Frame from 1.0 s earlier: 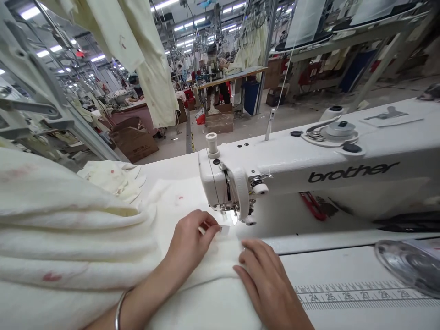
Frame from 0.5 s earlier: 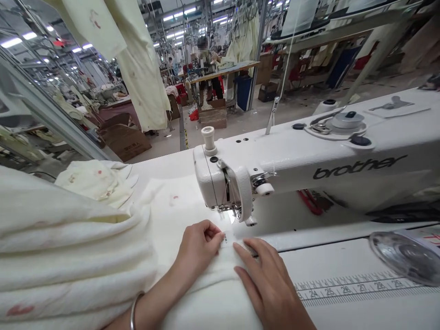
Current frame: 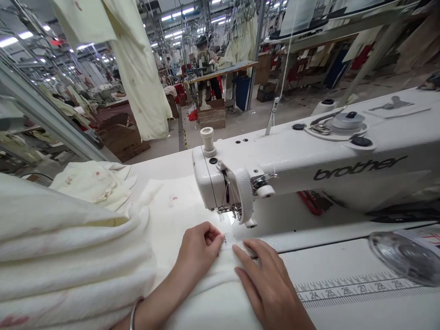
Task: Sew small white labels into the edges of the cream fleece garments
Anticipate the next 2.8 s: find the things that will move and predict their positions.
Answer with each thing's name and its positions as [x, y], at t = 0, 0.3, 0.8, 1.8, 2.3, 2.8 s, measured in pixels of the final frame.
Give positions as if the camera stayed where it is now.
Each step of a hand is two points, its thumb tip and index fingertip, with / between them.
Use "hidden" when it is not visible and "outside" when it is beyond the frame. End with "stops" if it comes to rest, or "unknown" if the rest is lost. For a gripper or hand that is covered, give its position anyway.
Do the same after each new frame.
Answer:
small white label: [225, 240] [224, 240] [228, 242] [229, 235] [225, 223] [225, 223]
cream fleece garment: [192, 263] [191, 265] [192, 263] [188, 247] [186, 238] [187, 237]
left hand: [222, 235]/[221, 241] [212, 242]/[216, 226] [208, 265]/[228, 248] [207, 266]/[230, 249] [204, 248]/[225, 234] [204, 249]/[225, 234]
right hand: [243, 265]/[234, 246] [244, 265]/[235, 248] [245, 265]/[236, 248] [253, 246]/[238, 231] [244, 223]/[225, 215] [261, 234]/[231, 219]

